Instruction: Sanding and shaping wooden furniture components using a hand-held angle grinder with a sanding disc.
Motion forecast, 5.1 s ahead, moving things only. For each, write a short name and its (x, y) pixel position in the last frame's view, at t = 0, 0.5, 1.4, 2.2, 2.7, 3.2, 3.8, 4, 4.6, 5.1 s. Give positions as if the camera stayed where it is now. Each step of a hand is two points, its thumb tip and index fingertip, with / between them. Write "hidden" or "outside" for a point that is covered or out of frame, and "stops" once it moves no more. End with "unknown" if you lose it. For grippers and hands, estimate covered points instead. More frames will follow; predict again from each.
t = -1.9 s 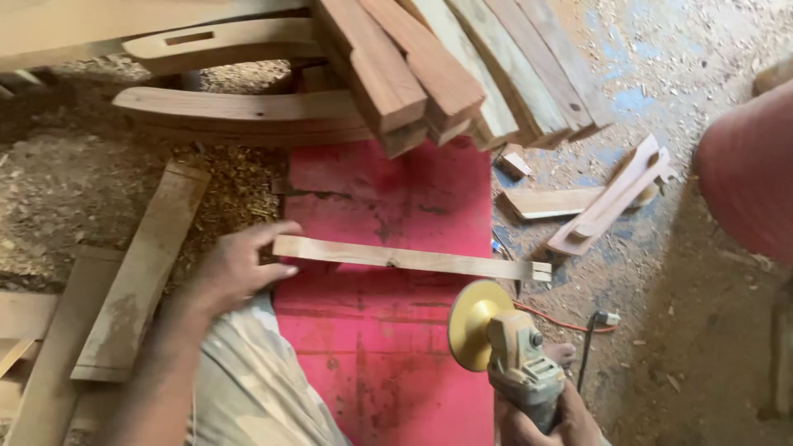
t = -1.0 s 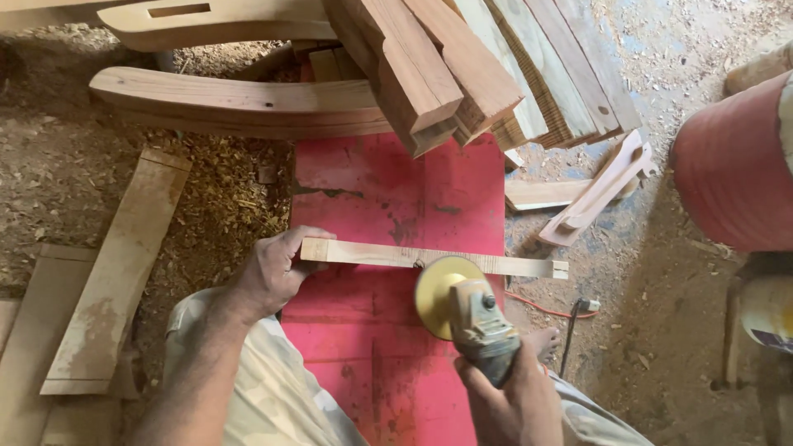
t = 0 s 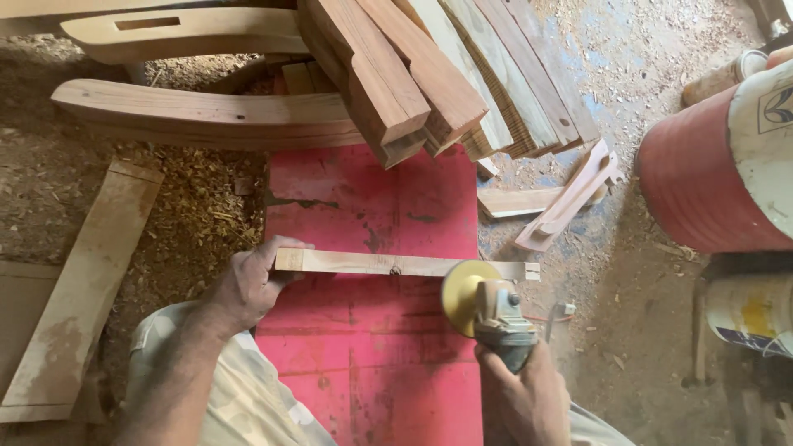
angle grinder with yellow sanding disc: (498, 322) (465, 317) (418, 312) (426, 324) (437, 324) (434, 328) (474, 311) (472, 304) (436, 304) (590, 365)
curved pale wooden piece with notched spur: (406, 265) (402, 263) (401, 263) (403, 263) (402, 263) (404, 262) (390, 262) (389, 262) (388, 267) (422, 263)
left hand: (290, 271)/(302, 248) (297, 271)/(298, 245) (275, 275)/(295, 247) (273, 276)/(294, 249) (273, 274)/(293, 246) (285, 269)/(292, 240) (287, 274)/(286, 245) (289, 273)/(286, 243) (287, 274)/(288, 244) (430, 275)/(424, 237)
right hand: (483, 347)/(517, 336) (452, 343)/(483, 328) (404, 350)/(446, 314) (410, 362)/(451, 333) (424, 365)/(459, 340) (415, 364)/(456, 335) (458, 342)/(488, 332) (456, 336)/(485, 338) (427, 346)/(454, 330) (571, 398)/(591, 380)

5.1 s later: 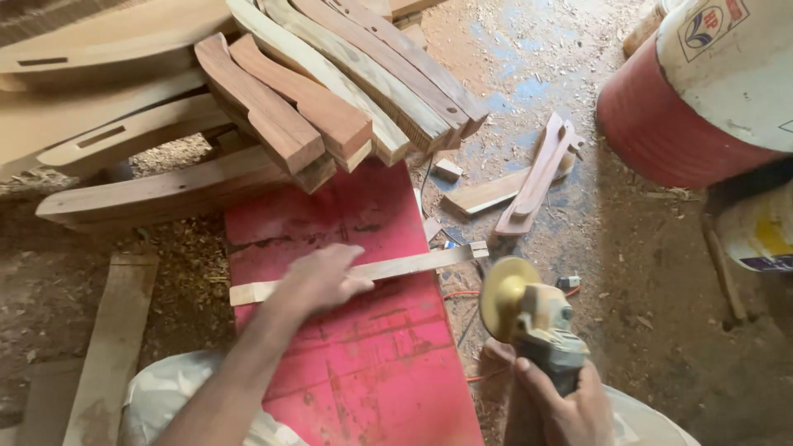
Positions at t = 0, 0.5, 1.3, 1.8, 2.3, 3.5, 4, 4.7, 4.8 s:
angle grinder with yellow sanding disc: (543, 332) (614, 359) (492, 338) (417, 315) (408, 314) (406, 299) (391, 302) (413, 312) (438, 308)
curved pale wooden piece with notched spur: (362, 273) (335, 278) (384, 280) (377, 282) (371, 281) (364, 278) (362, 281) (368, 279) (370, 278)
left hand: (368, 281)/(361, 249) (358, 274)/(353, 266) (286, 318)/(278, 294) (290, 316)/(280, 293) (283, 316)/(278, 291) (272, 315)/(270, 294) (276, 313)/(268, 296) (280, 308)/(271, 291) (281, 308)/(272, 292)
right hand: (526, 367)/(552, 347) (597, 394)/(609, 349) (498, 391)/(506, 351) (407, 352)/(445, 309) (400, 354)/(439, 309) (394, 334)/(434, 305) (357, 339)/(394, 309) (393, 343)/(432, 324) (393, 344)/(432, 326)

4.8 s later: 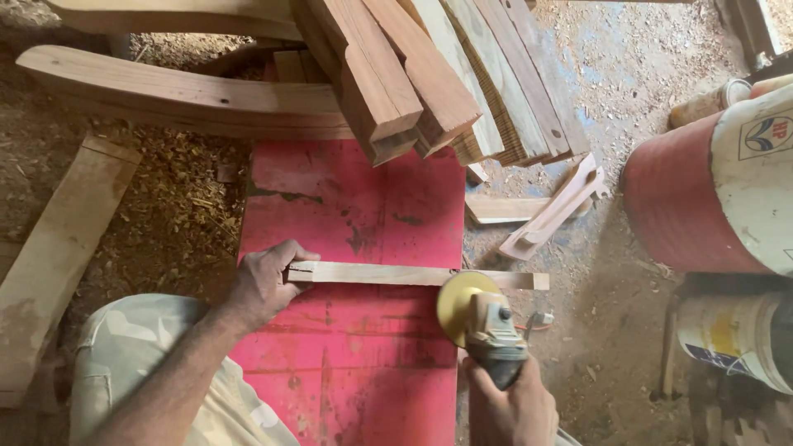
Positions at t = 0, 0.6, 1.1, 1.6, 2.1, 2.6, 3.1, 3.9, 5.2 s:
angle grinder with yellow sanding disc: (492, 332) (484, 328) (497, 339) (386, 317) (373, 308) (435, 315) (520, 323) (591, 318) (384, 286)
curved pale wooden piece with notched spur: (418, 275) (413, 273) (409, 270) (405, 269) (397, 268) (400, 266) (400, 267) (402, 269) (396, 274)
left hand: (310, 279)/(307, 258) (309, 273)/(308, 254) (305, 275)/(301, 253) (287, 265)/(294, 237) (284, 265)/(288, 236) (288, 266)/(294, 237) (287, 266)/(292, 235) (279, 262)/(289, 234) (264, 259)/(278, 244)
right hand: (437, 357)/(475, 346) (467, 352)/(500, 355) (475, 367)/(510, 358) (371, 362)/(404, 318) (357, 351)/(395, 298) (418, 359)/(460, 316) (503, 353)/(541, 333) (566, 355)/(625, 328) (375, 334)/(398, 287)

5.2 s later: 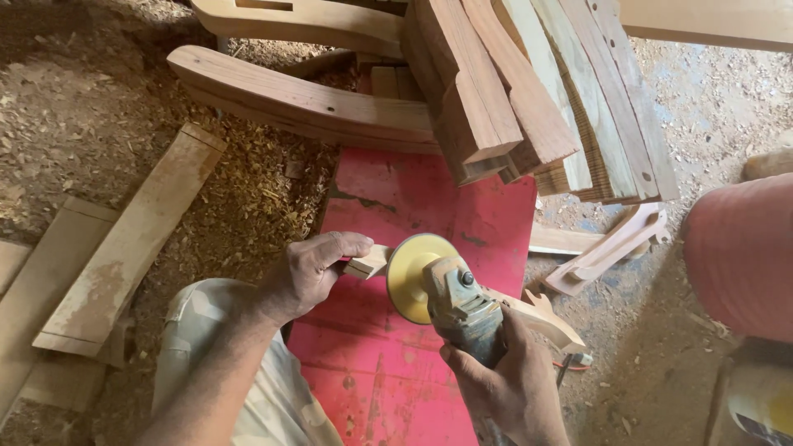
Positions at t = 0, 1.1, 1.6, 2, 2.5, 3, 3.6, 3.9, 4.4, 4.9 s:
angle grinder with yellow sanding disc: (458, 305) (586, 362) (621, 394) outside (612, 414) (595, 388) (600, 376) (592, 405) (596, 387) (617, 406)
curved pale wooden piece with notched spur: (468, 294) (457, 291) (460, 295) (458, 294) (446, 287) (453, 292) (449, 289) (449, 289) (447, 287) (447, 279)
left hand: (342, 258)/(361, 247) (343, 259)/(362, 249) (345, 262)/(364, 254) (334, 267)/(351, 249) (486, 323)/(492, 282) (487, 314)/(495, 289) (481, 312)/(492, 287) (482, 312)/(494, 286) (480, 311)/(491, 286) (486, 305)/(486, 279)
right hand: (447, 351)/(471, 308) (580, 399)/(619, 372) (619, 432)/(665, 400) outside (597, 445)/(633, 429) (583, 422)/(620, 394) (588, 422)/(625, 399) (581, 442)/(615, 414) (583, 416)/(615, 399) (591, 433)/(641, 411)

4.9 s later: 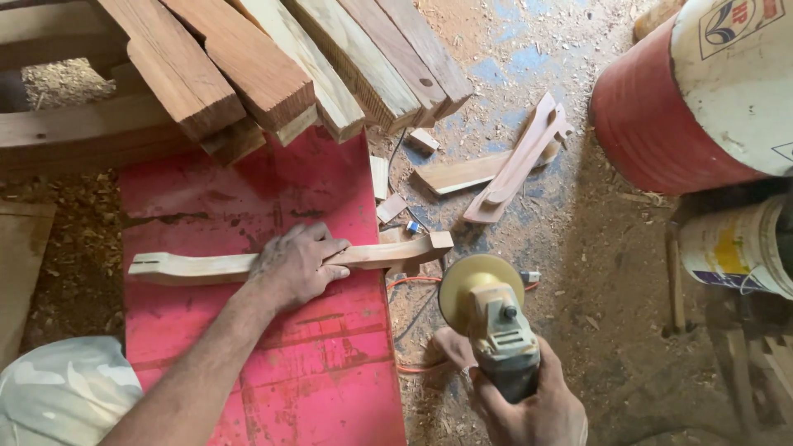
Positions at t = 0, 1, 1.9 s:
angle grinder with yellow sanding disc: (501, 332) (540, 312) (538, 331)
left hand: (345, 274)/(345, 247) (341, 281)/(346, 263) (341, 287)/(345, 259)
right hand: (472, 370)/(530, 328) (531, 349)/(566, 309) (536, 353)/(539, 336)

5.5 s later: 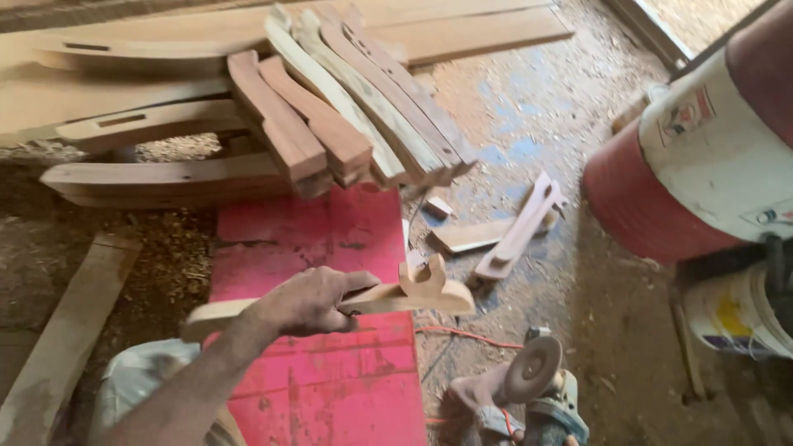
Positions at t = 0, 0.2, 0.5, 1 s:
angle grinder with yellow sanding disc: hidden (549, 418) (539, 410) (536, 402)
curved pale wooden piece with notched spur: (332, 305) (325, 312) (321, 306) (303, 287)
left hand: (356, 322)/(374, 283) (339, 334)/(378, 308) (335, 326)/(351, 327) (324, 334)/(326, 325)

